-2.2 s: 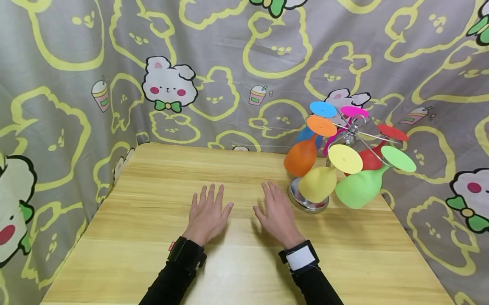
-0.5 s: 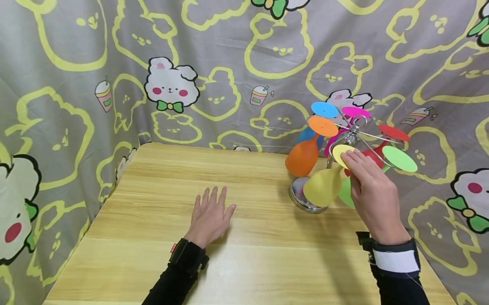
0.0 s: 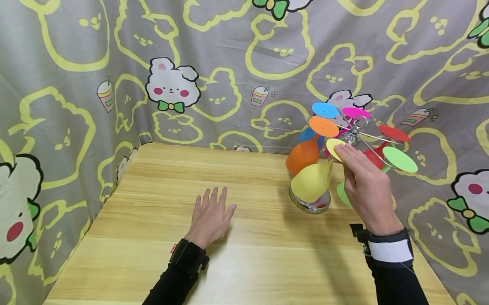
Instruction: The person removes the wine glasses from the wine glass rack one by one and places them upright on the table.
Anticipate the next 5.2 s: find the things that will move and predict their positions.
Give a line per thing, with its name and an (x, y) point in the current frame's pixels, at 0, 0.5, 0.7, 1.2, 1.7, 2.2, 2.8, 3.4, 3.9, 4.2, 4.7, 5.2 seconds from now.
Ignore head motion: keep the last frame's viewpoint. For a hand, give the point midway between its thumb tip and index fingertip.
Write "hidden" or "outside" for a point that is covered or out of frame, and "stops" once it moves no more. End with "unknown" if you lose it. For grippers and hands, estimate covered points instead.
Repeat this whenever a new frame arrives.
yellow plastic wine glass: (316, 179) (322, 170) (327, 171) (340, 178) (323, 184) (289, 198) (266, 204) (256, 197) (259, 195) (259, 195) (243, 189) (207, 184)
right hand: (346, 155) (353, 145) (360, 144) (377, 151) (380, 154) (336, 179) (290, 209) (268, 214) (263, 215) (262, 214) (267, 211) (290, 213)

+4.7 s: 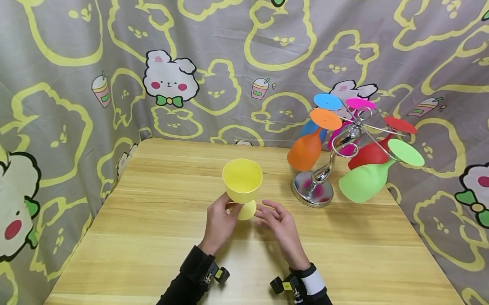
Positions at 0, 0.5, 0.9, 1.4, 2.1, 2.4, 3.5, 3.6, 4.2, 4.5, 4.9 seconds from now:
yellow plastic wine glass: (243, 186) (206, 180) (173, 179) (159, 174) (156, 160) stops
left hand: (247, 200) (212, 193) (183, 195) (169, 188) (164, 174) (163, 172) (162, 179) (168, 181) (218, 199) (226, 204) unknown
right hand: (268, 207) (291, 209) (298, 214) (295, 217) (292, 220) (291, 220) (288, 215) (288, 213) (282, 208) (283, 208) (304, 199)

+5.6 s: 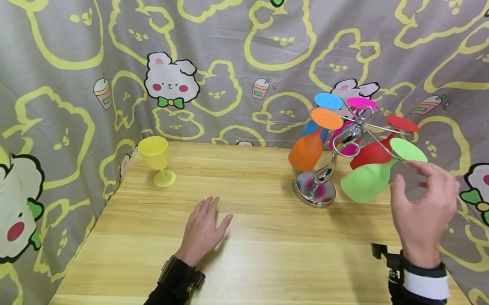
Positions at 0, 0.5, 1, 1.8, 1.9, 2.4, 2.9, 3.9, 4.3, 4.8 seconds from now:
green plastic wine glass: (371, 180) (369, 177) (368, 186) (362, 162) (364, 162) (382, 173) (404, 193) (296, 221) (275, 211) (262, 204)
right hand: (413, 168) (414, 155) (412, 155) (408, 131) (410, 130) (433, 142) (463, 151) (328, 190) (301, 199) (277, 209)

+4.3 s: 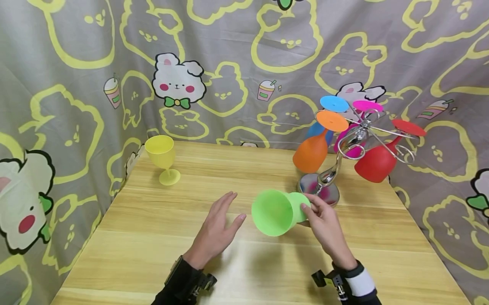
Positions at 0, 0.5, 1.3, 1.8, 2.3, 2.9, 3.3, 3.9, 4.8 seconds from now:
green plastic wine glass: (279, 212) (267, 205) (258, 196) (255, 194) (226, 186) (204, 184) (203, 185) (194, 173) (191, 158)
left hand: (246, 203) (266, 208) (262, 206) (258, 204) (233, 198) (210, 196) (207, 197) (200, 186) (198, 171)
right hand: (306, 200) (281, 210) (265, 209) (268, 207) (282, 208) (293, 216) (295, 218) stops

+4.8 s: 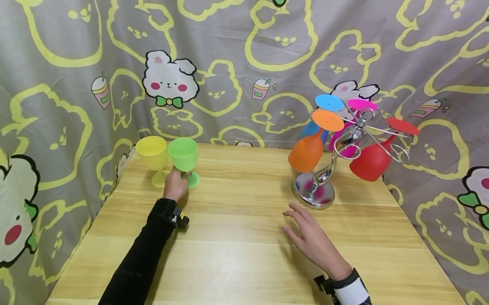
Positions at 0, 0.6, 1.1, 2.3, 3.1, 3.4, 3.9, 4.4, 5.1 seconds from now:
orange plastic wine glass: (309, 150) (309, 150) (309, 150) (309, 150) (309, 150) (303, 152) (304, 148) (309, 147) (324, 157)
left hand: (192, 172) (191, 171) (190, 180) (228, 209) (232, 209) stops
right hand: (289, 222) (290, 222) (289, 221) (329, 180) (331, 127) (328, 123) (322, 120) (326, 118) (345, 120)

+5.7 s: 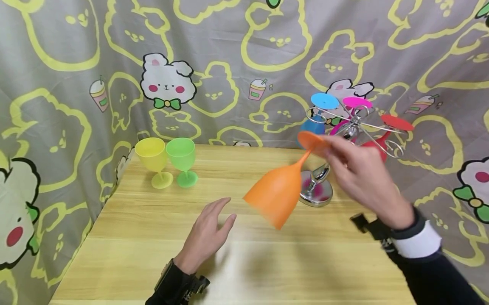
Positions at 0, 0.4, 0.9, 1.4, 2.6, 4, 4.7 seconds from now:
orange plastic wine glass: (280, 190) (257, 208) (248, 197) (240, 191) (214, 184) (211, 169) (210, 161)
left hand: (237, 207) (248, 210) (254, 209) (248, 205) (221, 199) (217, 183) (216, 173)
right hand: (324, 148) (289, 192) (262, 210) (255, 210) (282, 204) (287, 213) unknown

